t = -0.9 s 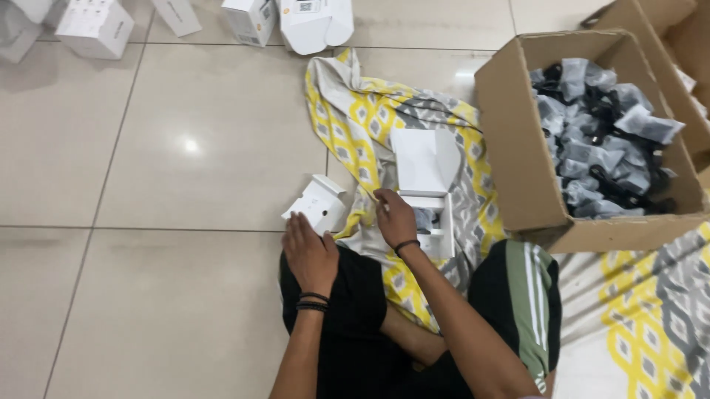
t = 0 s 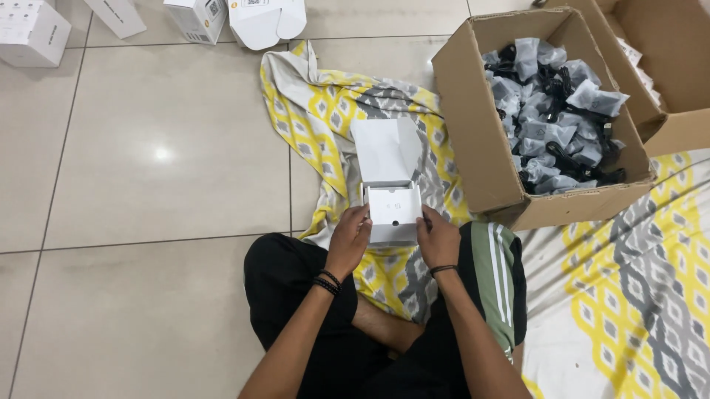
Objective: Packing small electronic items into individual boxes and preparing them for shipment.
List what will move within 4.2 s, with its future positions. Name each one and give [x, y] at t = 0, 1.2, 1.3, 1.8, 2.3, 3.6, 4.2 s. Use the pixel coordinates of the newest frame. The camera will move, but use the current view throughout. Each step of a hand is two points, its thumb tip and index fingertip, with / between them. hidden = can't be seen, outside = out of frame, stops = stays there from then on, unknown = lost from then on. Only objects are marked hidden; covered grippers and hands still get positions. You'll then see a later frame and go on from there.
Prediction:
white product box with hinged lid: [389, 193] [387, 190] [386, 190] [380, 188] [384, 189] [405, 234] [447, 223]
left hand: [369, 222]/[369, 206] [417, 225]/[414, 202] [417, 224]/[415, 202] [403, 219]/[403, 199] [340, 155]/[357, 160] [374, 201]/[384, 193] [441, 241]/[416, 198]
right hand: [419, 219]/[426, 206] [406, 238]/[419, 219] [410, 238]/[423, 217] [408, 238]/[418, 216] [435, 141]/[409, 148] [449, 213]/[433, 203] [485, 235]/[484, 215]

